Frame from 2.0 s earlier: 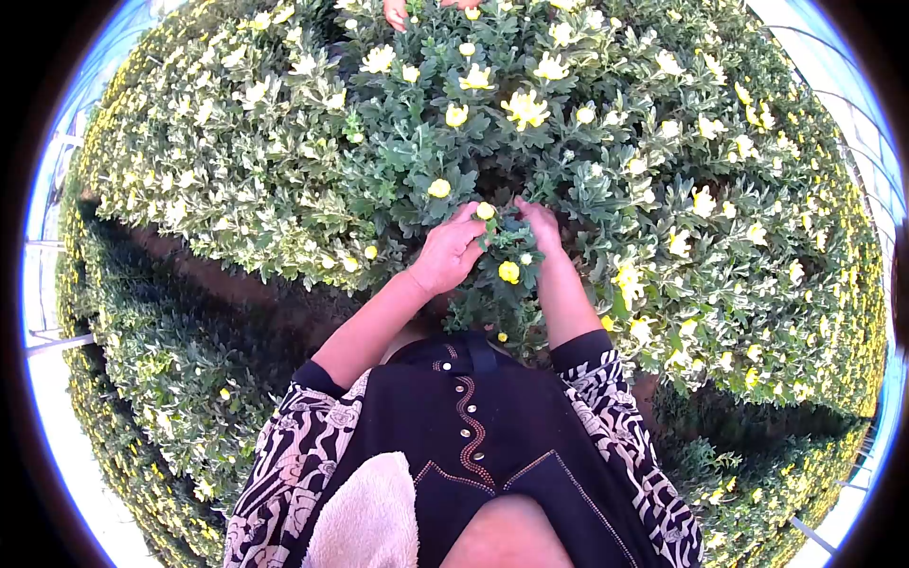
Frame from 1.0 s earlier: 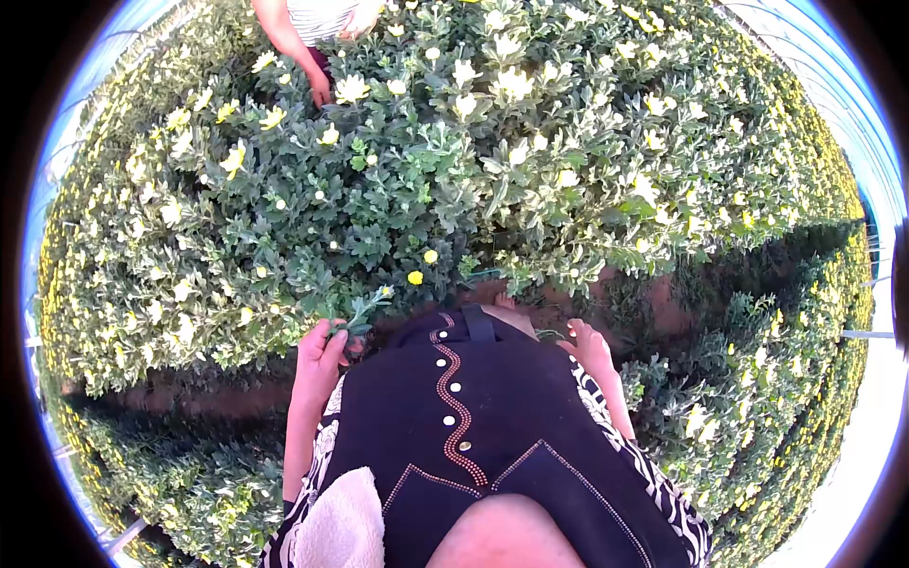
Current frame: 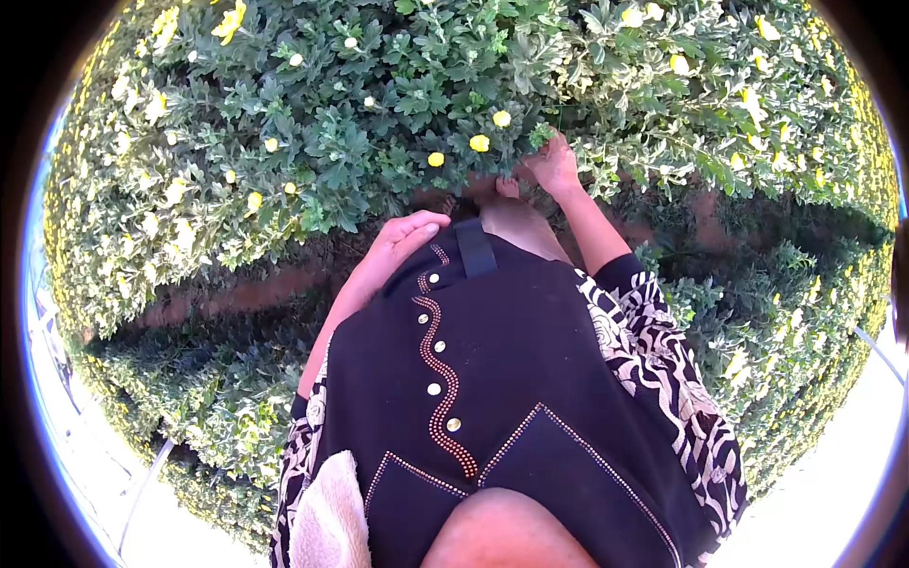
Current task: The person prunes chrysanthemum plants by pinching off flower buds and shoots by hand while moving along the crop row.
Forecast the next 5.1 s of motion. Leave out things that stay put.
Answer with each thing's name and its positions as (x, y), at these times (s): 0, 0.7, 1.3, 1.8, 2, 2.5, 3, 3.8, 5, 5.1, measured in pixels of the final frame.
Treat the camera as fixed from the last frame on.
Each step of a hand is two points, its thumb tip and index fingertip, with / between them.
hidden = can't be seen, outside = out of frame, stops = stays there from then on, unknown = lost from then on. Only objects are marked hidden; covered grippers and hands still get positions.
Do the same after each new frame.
chrysanthemum stem with two yellow blooms: (490, 135) (490, 135) (481, 149) (495, 132) (492, 131) (495, 127) (487, 121) (490, 100) (499, 152) (499, 152)
left hand: (433, 228)/(444, 223) (517, 133)/(494, 129) (497, 169)/(492, 157) (475, 148)/(468, 129) (477, 150)/(473, 137) (477, 151)/(475, 134) (463, 146)/(462, 136) (465, 111)/(463, 95) (485, 149)/(485, 174) (484, 147)/(487, 172)
right hand: (532, 156)/(542, 137) (527, 166)/(516, 147) (526, 134)/(525, 125) (471, 122)/(483, 124) (485, 98)/(503, 104) (490, 99)/(484, 102) (519, 133)/(512, 123) (505, 121)/(505, 123) (492, 100)/(487, 99) (485, 105)/(480, 103)

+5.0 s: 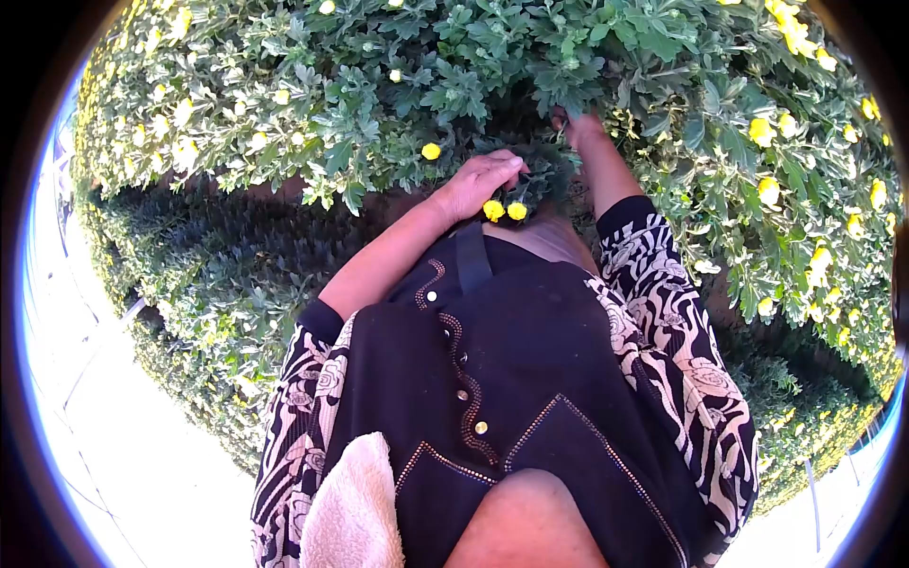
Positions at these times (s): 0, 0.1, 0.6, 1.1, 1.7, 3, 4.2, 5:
chrysanthemum stem with two yellow blooms: (514, 202) (515, 202) (507, 189) (520, 161) stops
left hand: (516, 163)/(506, 187) (516, 160)/(510, 185) (507, 154)/(511, 174) (501, 147)/(494, 129) (501, 140)/(500, 126) (522, 73)/(522, 65) (521, 113)/(526, 104) (466, 67)/(456, 44)
right hand: (557, 95)/(553, 92) (547, 97)/(544, 93) (517, 136)/(528, 126) (514, 139)/(513, 127) (557, 115)/(561, 107) (550, 64)/(563, 47) (589, 44)/(596, 41) (511, 94)/(506, 83)

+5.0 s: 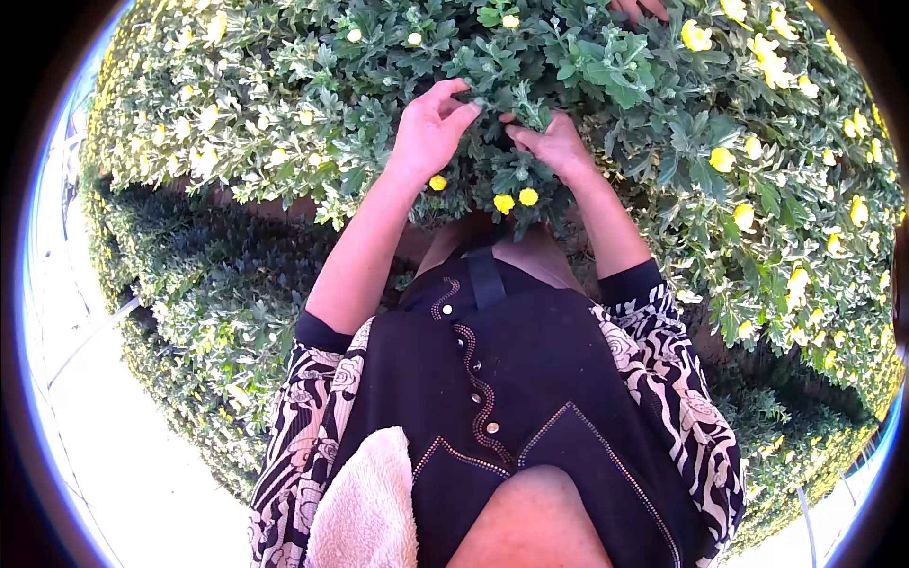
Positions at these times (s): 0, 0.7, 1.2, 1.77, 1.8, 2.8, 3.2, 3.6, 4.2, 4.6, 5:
bunch of green shoots: (530, 109) (512, 101) (540, 58) (542, 17) (542, 17) (548, 30) (493, 41) hidden hidden hidden hidden
left hand: (474, 109)/(466, 87) (486, 101)/(488, 95) (479, 100)/(483, 95) (455, 26)/(454, 16) (464, 30)/(460, 17) (471, 84)/(472, 72) (474, 77)/(471, 63) (527, 71)/(539, 18) (580, 79)/(576, 76) (585, 62)/(588, 64) (589, 62)/(593, 62)
right hand: (512, 135)/(508, 125) (499, 119)/(510, 97) (561, 72)/(566, 67) (513, 22)/(514, 18) (510, 24)/(511, 20) (541, 53)/(557, 44) (512, 65)/(509, 42) (556, 268)/(565, 233) (610, 109)/(613, 107) (562, 103)/(589, 110) (601, 146)/(609, 148)

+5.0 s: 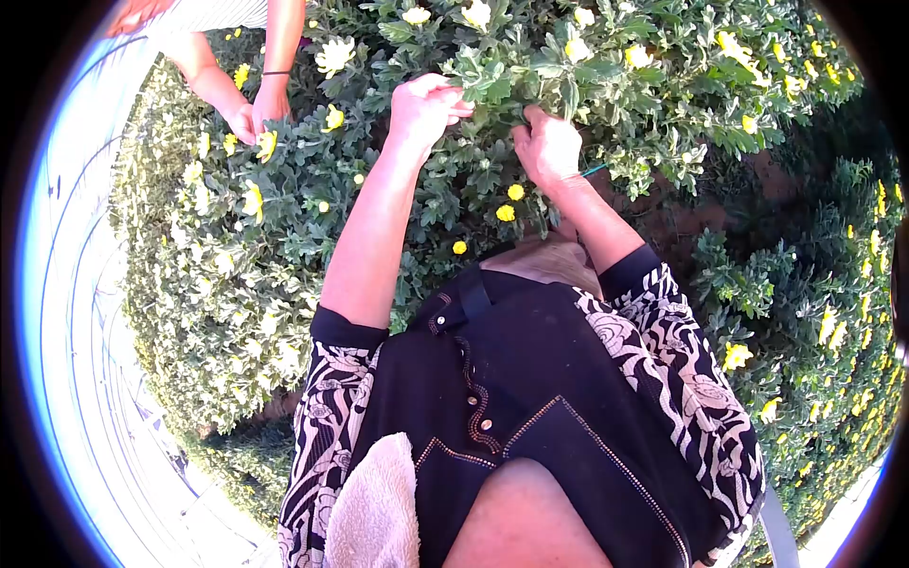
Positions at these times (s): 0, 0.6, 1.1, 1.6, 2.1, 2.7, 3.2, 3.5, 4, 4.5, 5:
long leafy shoot: hidden hidden hidden hidden hidden hidden hidden hidden (552, 161) (656, 281) hidden
left hand: (453, 89)/(457, 86) (502, 105)/(501, 99) (489, 81)/(483, 70) (475, 62)/(475, 64) (492, 75)/(489, 75) (505, 103)/(497, 100) (490, 138)/(491, 129) (420, 215)/(427, 205) (340, 301)/(344, 293) (418, 314)/(427, 305) (406, 321)/(409, 307)
right hand: (522, 127)/(529, 122) (563, 98)/(559, 84) (499, 75)/(498, 71) (509, 96)/(503, 73) (520, 76)/(515, 67) (489, 91)/(497, 75) (560, 82)/(555, 72) (595, 114)/(593, 106) (626, 206)/(628, 203) (682, 313)/(691, 286) (657, 250)/(663, 232)

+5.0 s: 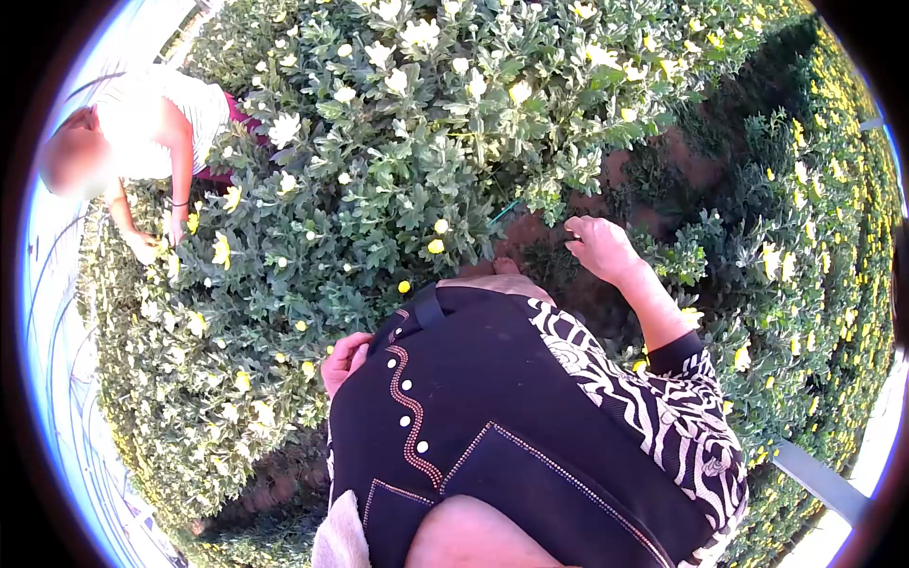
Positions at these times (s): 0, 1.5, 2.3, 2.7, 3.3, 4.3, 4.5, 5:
left hand: (365, 347)/(366, 334) (432, 356)/(434, 351) (432, 345)/(427, 338) (424, 346)/(428, 344) (374, 298)/(370, 283) (356, 226)/(346, 218) (363, 214)/(353, 209) (361, 223)/(362, 219)
right hand: (573, 244)/(575, 228) (552, 76)/(553, 61) (561, 69)/(569, 58) (524, 170)/(521, 160) (409, 249)/(404, 224) (380, 188)/(377, 177) (366, 205)/(358, 194) (375, 204)/(372, 203)

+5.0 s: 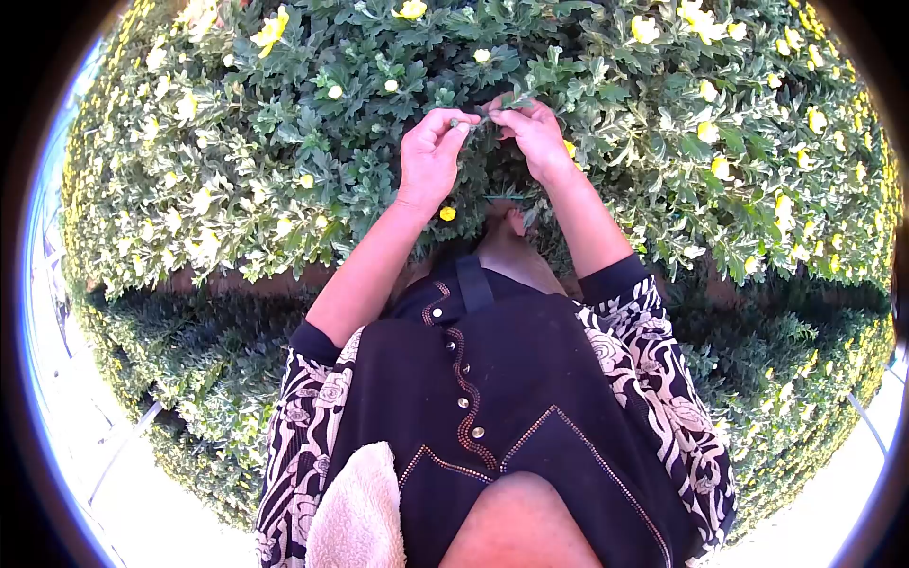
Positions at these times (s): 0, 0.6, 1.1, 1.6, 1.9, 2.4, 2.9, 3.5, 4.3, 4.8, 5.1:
green shoot tip: hidden hidden hidden hidden hidden hidden hidden (353, 82) (326, 123) (350, 74) (305, 95)
left hand: (464, 125)/(469, 122) (464, 136)/(466, 134) (317, 157)/(323, 141) (372, 131)/(366, 110) (378, 139)/(378, 114) (372, 150)/(368, 136) (335, 131)/(322, 130) (353, 153)/(346, 139) (289, 146)/(290, 144) (292, 164)/(291, 162) (281, 155)/(269, 146)
right hand: (493, 115)/(490, 110) (515, 128)/(517, 122) (544, 250)/(535, 233) (406, 96)/(398, 91) (398, 112)/(395, 101) (407, 93)/(408, 88) (338, 110)/(327, 108) (368, 98)/(366, 92) (316, 142)/(314, 139) (347, 92)/(355, 83) (296, 128)/(296, 111)

